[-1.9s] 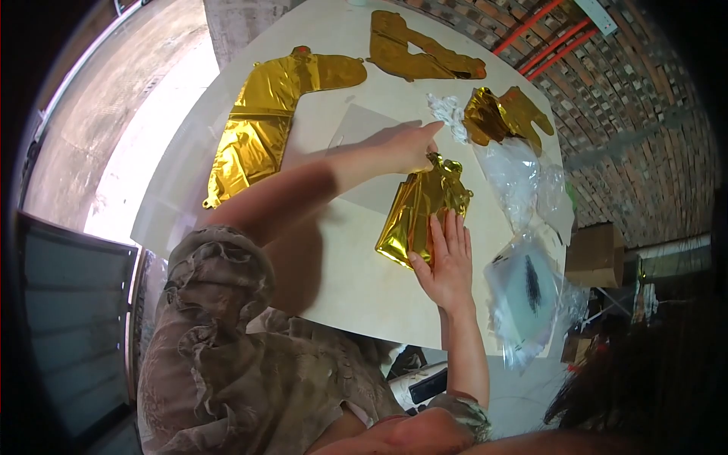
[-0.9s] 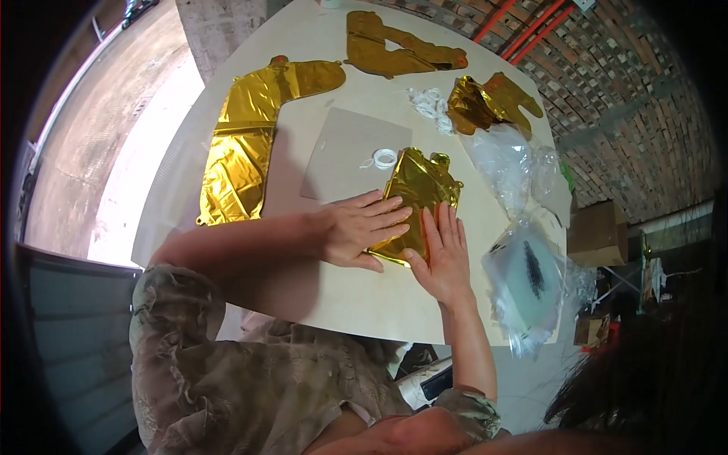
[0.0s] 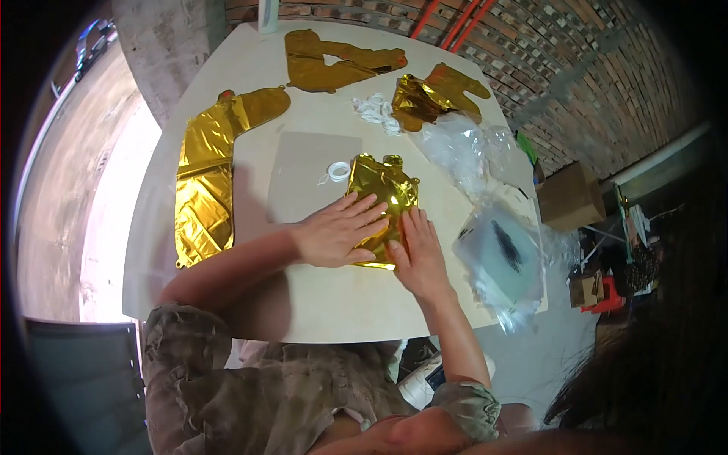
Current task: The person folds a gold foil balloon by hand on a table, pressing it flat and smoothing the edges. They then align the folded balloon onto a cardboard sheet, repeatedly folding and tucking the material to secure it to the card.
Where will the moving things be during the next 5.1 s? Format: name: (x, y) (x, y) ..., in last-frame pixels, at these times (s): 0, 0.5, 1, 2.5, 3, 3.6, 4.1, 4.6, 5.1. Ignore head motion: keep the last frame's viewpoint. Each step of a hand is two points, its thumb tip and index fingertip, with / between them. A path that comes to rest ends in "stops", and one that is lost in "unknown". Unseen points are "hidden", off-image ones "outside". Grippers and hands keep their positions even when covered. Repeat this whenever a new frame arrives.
folded gold foil balloon: (381, 210) (384, 213) (384, 213) (383, 212) (408, 213) (398, 234) (391, 235) stops
left hand: (370, 256)/(384, 219) (370, 256)/(386, 217) (369, 257)/(389, 223) (371, 256)/(387, 217) (377, 203)/(369, 178) (380, 222)/(378, 218) (372, 220)/(377, 215) (367, 218)/(371, 215) (373, 224)/(376, 215)
right hand: (395, 241)/(409, 210) (417, 233)/(417, 209) (419, 219)/(413, 203) (402, 209)/(404, 208) (433, 220)/(434, 216) (429, 234)/(424, 223) (421, 234)/(417, 228) stops

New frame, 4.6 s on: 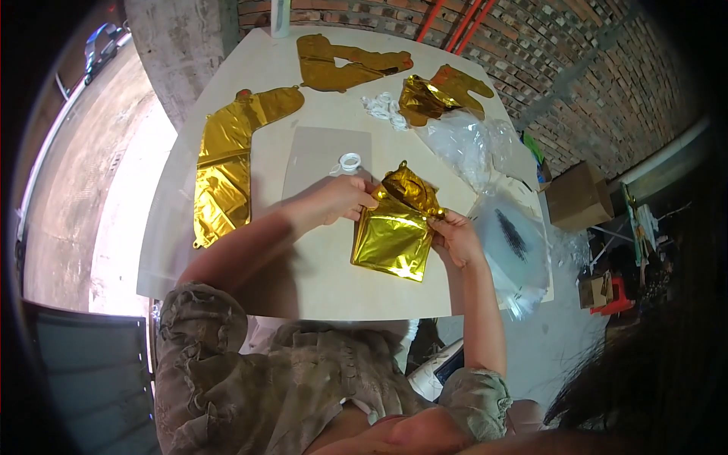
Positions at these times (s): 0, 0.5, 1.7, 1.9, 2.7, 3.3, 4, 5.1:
folded gold foil balloon: (397, 222) (399, 220) (393, 263) (394, 263) (389, 266) (394, 276) stops
left hand: (376, 203)/(380, 200) (381, 207)/(384, 201) (388, 219)/(411, 218) (408, 200)/(404, 185) (346, 260)/(356, 250) (407, 256)/(430, 238) (407, 256)/(429, 237) (404, 262)/(429, 241)
right hand: (429, 218)/(422, 211) (430, 217)/(423, 211) (424, 288)/(425, 267) (425, 287)/(433, 263) (420, 284)/(422, 263) (441, 300)/(439, 284) (419, 308)/(424, 288) (429, 288)/(420, 269)

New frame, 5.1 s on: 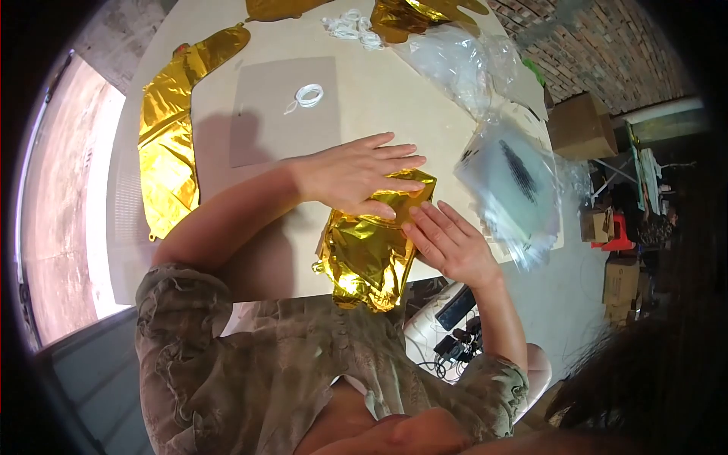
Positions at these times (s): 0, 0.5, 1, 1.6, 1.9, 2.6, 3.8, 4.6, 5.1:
folded gold foil balloon: (375, 237) (373, 241) (374, 238) (374, 229) (376, 229) (375, 230) (383, 223) (388, 196) (388, 194)
left hand: (390, 215)/(419, 185) (409, 198)/(435, 177) (396, 186)/(421, 166) (317, 232)/(333, 221) (309, 234)/(328, 221) (328, 227)/(338, 219) (318, 250)/(340, 223) (340, 208)/(339, 198) (361, 274)/(400, 233)
right hand: (422, 244)/(410, 224) (423, 241)/(408, 228) (421, 248)/(406, 232) (417, 240)/(409, 230) (418, 244)/(408, 230) (419, 245)/(405, 231) (415, 259)/(407, 248) (420, 227)/(434, 203) (418, 225)/(431, 206)

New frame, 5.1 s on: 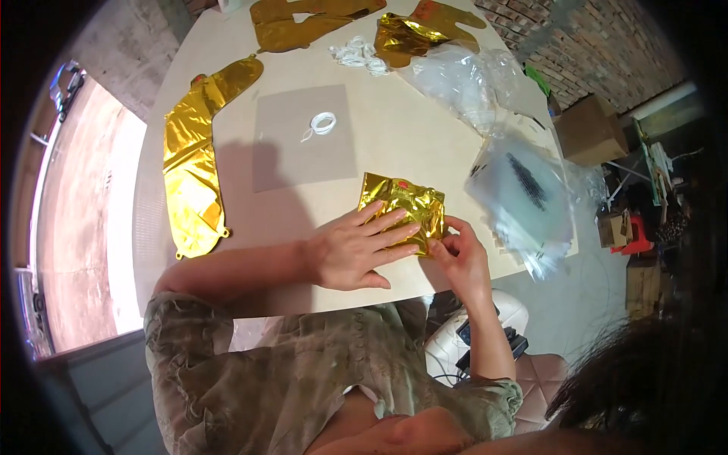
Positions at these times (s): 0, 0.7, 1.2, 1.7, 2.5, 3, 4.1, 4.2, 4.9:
left hand: (379, 289)/(414, 248) (386, 286)/(408, 250) (388, 271)/(408, 241) (392, 244)/(405, 199) (391, 244)/(405, 190) (392, 247)/(404, 186) (393, 246)/(404, 183) (392, 246)/(404, 185) (391, 243)/(400, 190)
right hand: (431, 240)/(443, 222) (412, 249)/(419, 209) (410, 252)/(416, 208) (410, 251)/(415, 209) (422, 226)/(421, 198) (411, 209)/(407, 176) (407, 201)/(406, 191) (409, 203)/(409, 194) (410, 252)/(413, 215)

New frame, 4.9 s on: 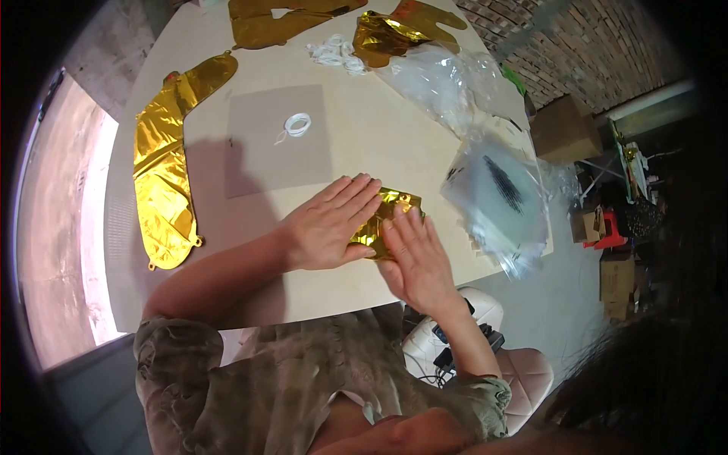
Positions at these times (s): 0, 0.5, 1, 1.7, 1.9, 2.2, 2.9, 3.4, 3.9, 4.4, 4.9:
left hand: (369, 249)/(377, 195) (352, 199)/(355, 160) (361, 285)/(381, 230) (361, 284)/(380, 230) (361, 285)/(385, 232) (362, 285)/(393, 243) (361, 284)/(389, 242) stops
right hand: (388, 258)/(391, 221) (384, 262)/(384, 223) (395, 262)/(393, 225) (412, 240)/(417, 223) (411, 237)/(411, 229) (409, 233)/(411, 236) (412, 226)/(418, 221) (415, 238)/(411, 228) (410, 239)/(412, 226) (412, 245)/(413, 228) (403, 250)/(393, 229)

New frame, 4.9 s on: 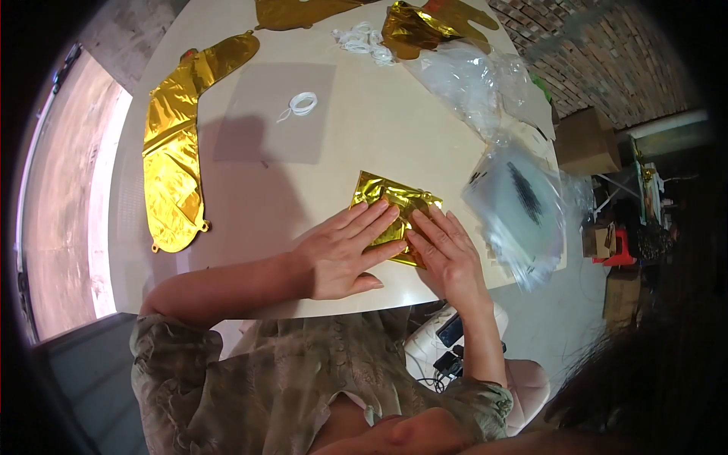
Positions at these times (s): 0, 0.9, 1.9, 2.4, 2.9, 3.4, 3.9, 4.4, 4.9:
folded gold foil balloon: (394, 218) (395, 216) (397, 196) (260, 159) (301, 147) (314, 165) (317, 169) (316, 155) (321, 174)
grey cardboard sheet: (278, 113) (278, 113) (278, 113) (271, 111) (292, 148) (306, 176) (311, 180) stops
left hand: (376, 285)/(401, 242) (374, 286)/(400, 238) (369, 200)/(371, 198) (234, 158)/(236, 168) (267, 146)/(275, 148) (288, 164)/(291, 164) (290, 169)/(288, 175) (283, 160)/(289, 163) (288, 173)/(293, 178)
right hand: (418, 253)/(411, 231) (416, 263)/(413, 237) (495, 230)/(484, 201) (333, 185)/(330, 154) (344, 260)/(334, 222) (355, 272)/(345, 234) (368, 199)/(362, 180) (372, 173)/(356, 169) (348, 183)/(351, 176)

